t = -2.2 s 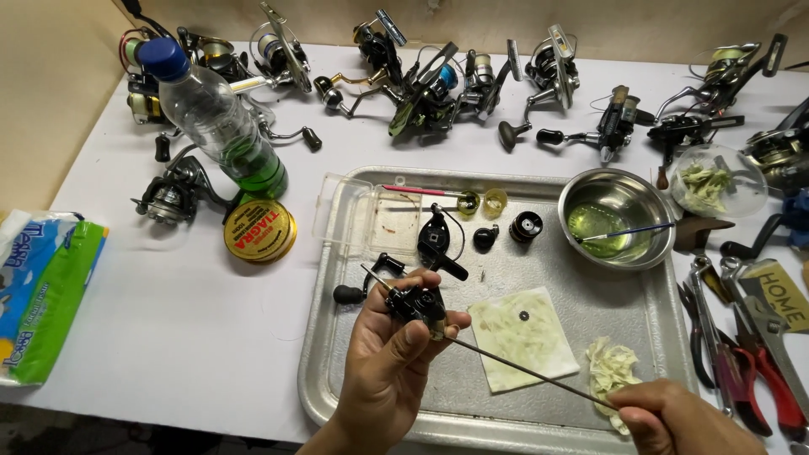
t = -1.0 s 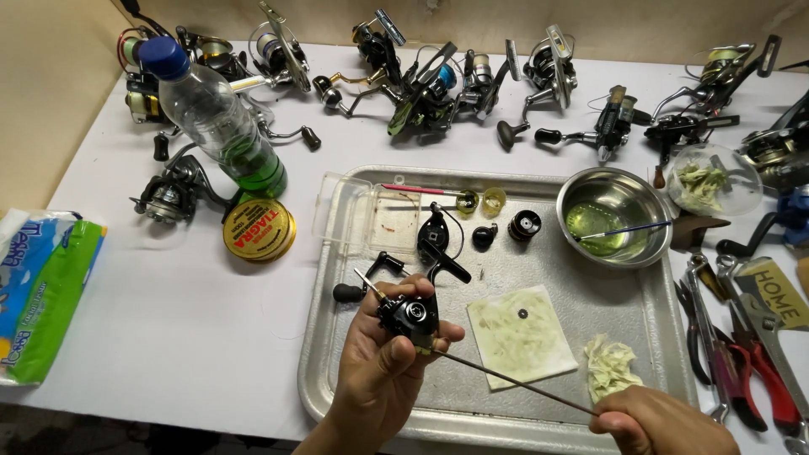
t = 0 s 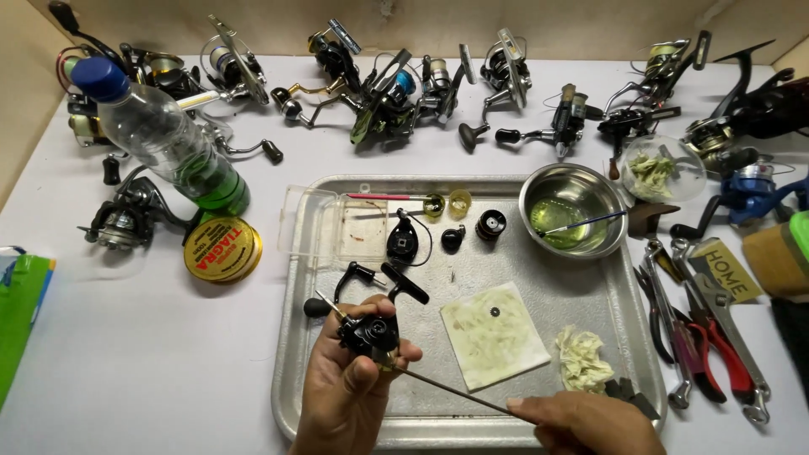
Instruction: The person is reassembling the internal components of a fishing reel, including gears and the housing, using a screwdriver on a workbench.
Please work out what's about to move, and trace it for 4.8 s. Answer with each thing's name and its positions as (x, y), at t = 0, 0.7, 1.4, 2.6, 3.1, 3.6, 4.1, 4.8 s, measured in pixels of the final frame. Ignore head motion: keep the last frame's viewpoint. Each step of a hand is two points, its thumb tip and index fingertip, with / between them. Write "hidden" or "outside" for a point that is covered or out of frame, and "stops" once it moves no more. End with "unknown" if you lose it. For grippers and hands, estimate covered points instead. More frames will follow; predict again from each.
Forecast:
black fishing reel body: (372, 334) (356, 344) (358, 292) (464, 310) (475, 325) (492, 346) (487, 341) (459, 355)
long screwdriver with clear and red handle: (496, 407) (472, 411) (452, 395) stops
crumpled stained tissue: (582, 358) (582, 358) (582, 358) (525, 370) (539, 369) (590, 352) hidden hidden
left hand: (368, 366)/(372, 317) (357, 378)/(356, 319) (362, 319)/(354, 265) (470, 338)/(424, 313) (491, 360)/(509, 359) (543, 420)/(537, 356) (531, 413)/(530, 355) (449, 372)/(425, 374)
right hand: (544, 435)/(514, 403) (491, 418)/(515, 423) (471, 395)/(465, 384) (533, 392)/(529, 355) (538, 414)/(531, 371) (593, 355)/(574, 370) unknown

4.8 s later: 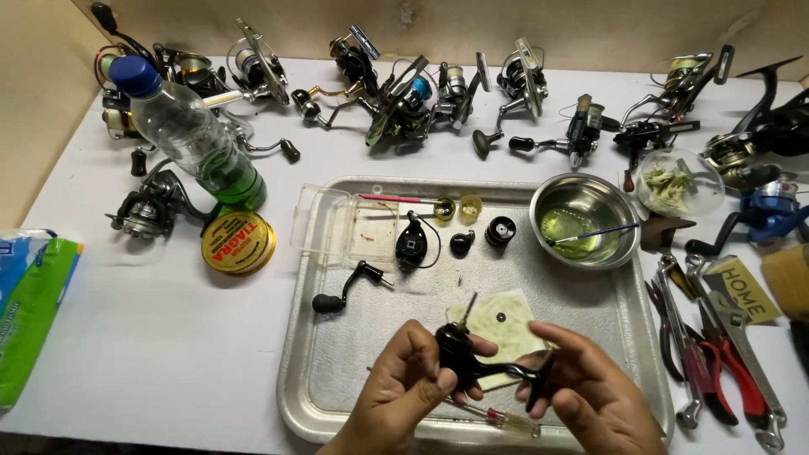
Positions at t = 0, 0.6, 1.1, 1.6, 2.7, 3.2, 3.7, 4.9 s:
black fishing reel body: (463, 358) (470, 345) (434, 372) (420, 374) (330, 214) (362, 252) (394, 280) (353, 226)
left hand: (452, 373)/(427, 374) (344, 325)/(357, 349) (432, 394)/(432, 340) (438, 394)/(401, 360) (329, 232)/(319, 200) (365, 278)/(352, 235) (398, 306)/(391, 263) (361, 244)/(344, 215)
right hand: (557, 392)/(540, 337) (528, 392)/(515, 394) (486, 432)/(479, 427) (465, 451)/(457, 426) (525, 240)/(515, 231) (465, 229)/(464, 222) (490, 269)/(488, 260) (400, 268)/(394, 224)

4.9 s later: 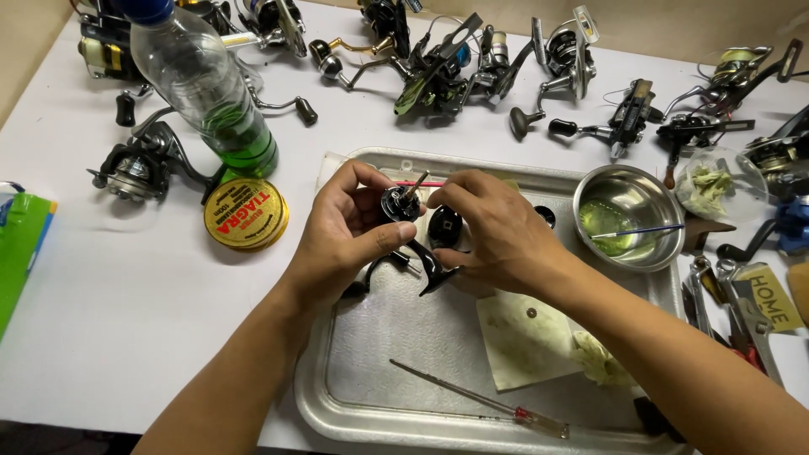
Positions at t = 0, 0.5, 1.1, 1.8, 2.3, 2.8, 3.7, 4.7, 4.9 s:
black fishing reel body: (401, 207) (447, 234) (507, 283) (501, 287) (501, 289) (503, 296) (501, 297) (501, 286) (502, 290)
black reel rotor with bail wire: (445, 226) (570, 235) (589, 265) (582, 275) (569, 292) (545, 304) (543, 305) (536, 286) (534, 289)
left hand: (410, 229)/(389, 194) (459, 263)/(432, 219) (529, 312)/(498, 273) (519, 317)/(496, 279) (517, 321)/(502, 282) (519, 329)/(509, 285) (516, 323)/(512, 285) (513, 298)/(510, 281) (515, 295)/(512, 286)
right hand: (435, 254)/(432, 205) (622, 233)/(581, 198) (645, 263)/(596, 230) (599, 320)/(638, 252) (578, 344)/(635, 288) (554, 352)/(594, 303) (557, 356)/(594, 295) (567, 329)/(565, 254) (570, 324)/(560, 256)

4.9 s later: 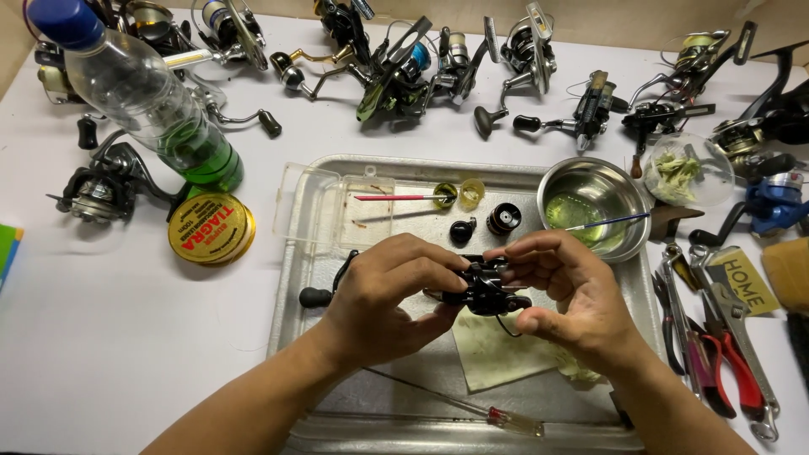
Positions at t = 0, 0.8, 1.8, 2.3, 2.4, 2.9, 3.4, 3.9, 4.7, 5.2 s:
black fishing reel body: (450, 291) (443, 267) (408, 229) (412, 245) (413, 249) (413, 262) (424, 269) (426, 278) (429, 288) (425, 282)
black reel rotor with bail wire: (487, 288) (476, 264) (407, 202) (412, 215) (411, 218) (439, 245) (453, 254) (456, 267) (461, 281) (459, 278)
tiny metal fastener: hidden hidden (464, 273) (464, 273) (460, 272) (515, 255) (524, 262) (521, 279) (529, 276) (529, 273)
left hand: (465, 295)/(457, 287) (460, 289)/(448, 253) (387, 224)/(393, 181) (402, 242)/(403, 193) (406, 245)/(408, 195) (440, 267)/(446, 221) (454, 278)/(461, 245) (462, 292)/(471, 259) (454, 301)/(465, 266) (456, 296)/(462, 268)
right hand: (519, 321)/(513, 253) (503, 312)/(498, 253) (566, 252)/(552, 250) (473, 272)/(467, 266) (469, 269)/(463, 264) (520, 262)/(517, 258) (529, 276)/(517, 256) (527, 294)/(530, 276) (531, 298)/(552, 276) (526, 287)/(534, 273)

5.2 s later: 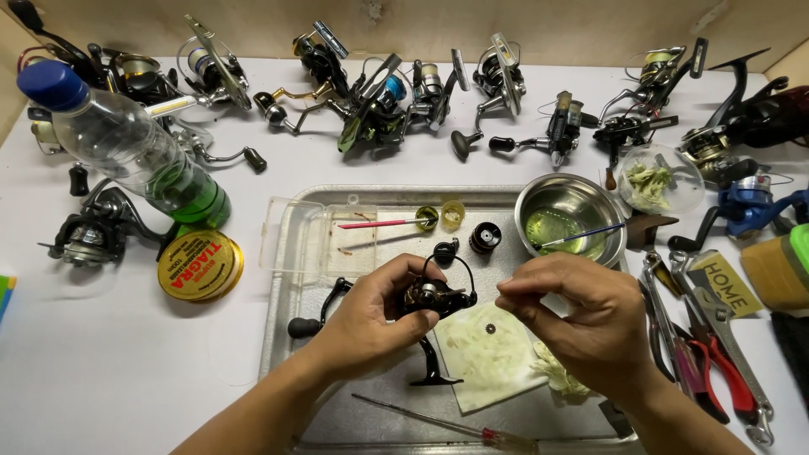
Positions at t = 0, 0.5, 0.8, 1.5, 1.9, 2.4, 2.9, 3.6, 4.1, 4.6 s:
black fishing reel body: (404, 305) (406, 311) (406, 312) (410, 313) (412, 316) stops
black reel rotor with bail wire: (437, 298) (439, 306) (440, 307) (438, 309) (441, 310) stops
tiny metal fastener: (499, 291) (477, 298) (470, 303) hidden hidden hidden hidden hidden hidden hidden
left hand: (434, 316)/(440, 288) (441, 323)/(446, 296) (442, 325)/(449, 301) (442, 330)/(451, 305) (445, 334)/(452, 306) stops
right hand: (499, 303)/(505, 290) (490, 306)/(480, 296) (483, 306)/(469, 301) (461, 317)/(462, 307) (454, 322)/(461, 313) (461, 321)/(462, 313) (462, 315)/(464, 304) (460, 316)/(466, 303) (460, 313)/(468, 306) (456, 319)/(469, 310)

